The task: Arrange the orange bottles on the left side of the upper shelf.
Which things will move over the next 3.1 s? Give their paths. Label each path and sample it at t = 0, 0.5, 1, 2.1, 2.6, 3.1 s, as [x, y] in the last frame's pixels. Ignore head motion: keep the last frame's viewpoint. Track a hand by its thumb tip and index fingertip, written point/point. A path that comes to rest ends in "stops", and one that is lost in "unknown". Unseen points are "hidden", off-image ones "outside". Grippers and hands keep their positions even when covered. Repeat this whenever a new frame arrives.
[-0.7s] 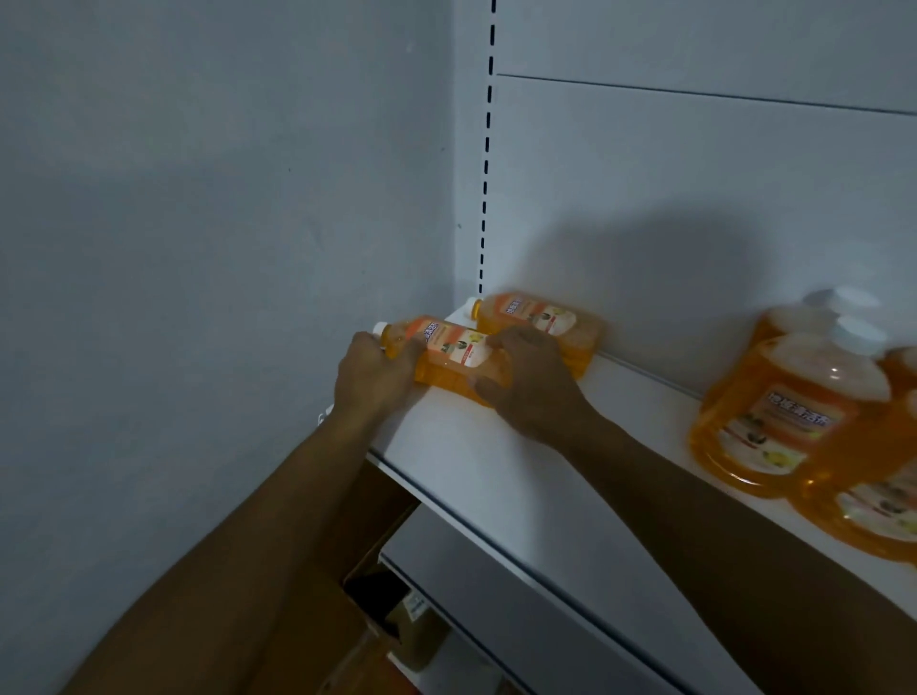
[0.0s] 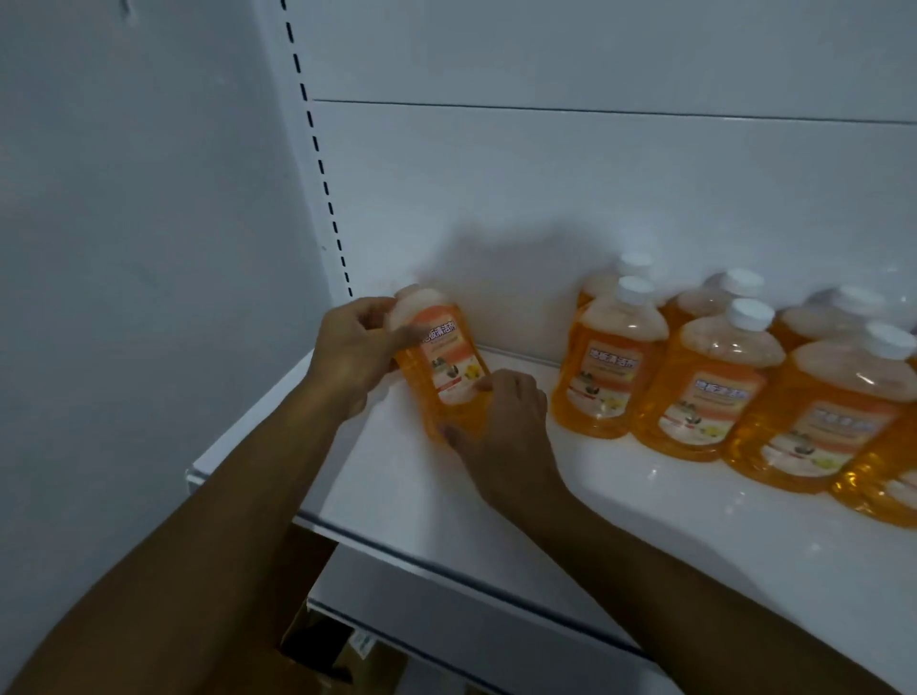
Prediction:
orange bottle with white cap: [443, 361] [516, 328] [528, 310] [531, 301] stops
orange bottle with white cap: [404, 329] [404, 329] [404, 329] [408, 331] [441, 345] [509, 351]
left hand: [427, 324]/[405, 304] [497, 314]/[503, 264] [521, 305]/[525, 255] [376, 318]/[361, 310] [420, 317]/[398, 260] [496, 323]/[502, 275]
right hand: [437, 418]/[475, 375] [487, 412]/[516, 371] [487, 395]/[523, 350] [439, 363]/[459, 325] [461, 391]/[486, 345] [519, 406]/[524, 391]

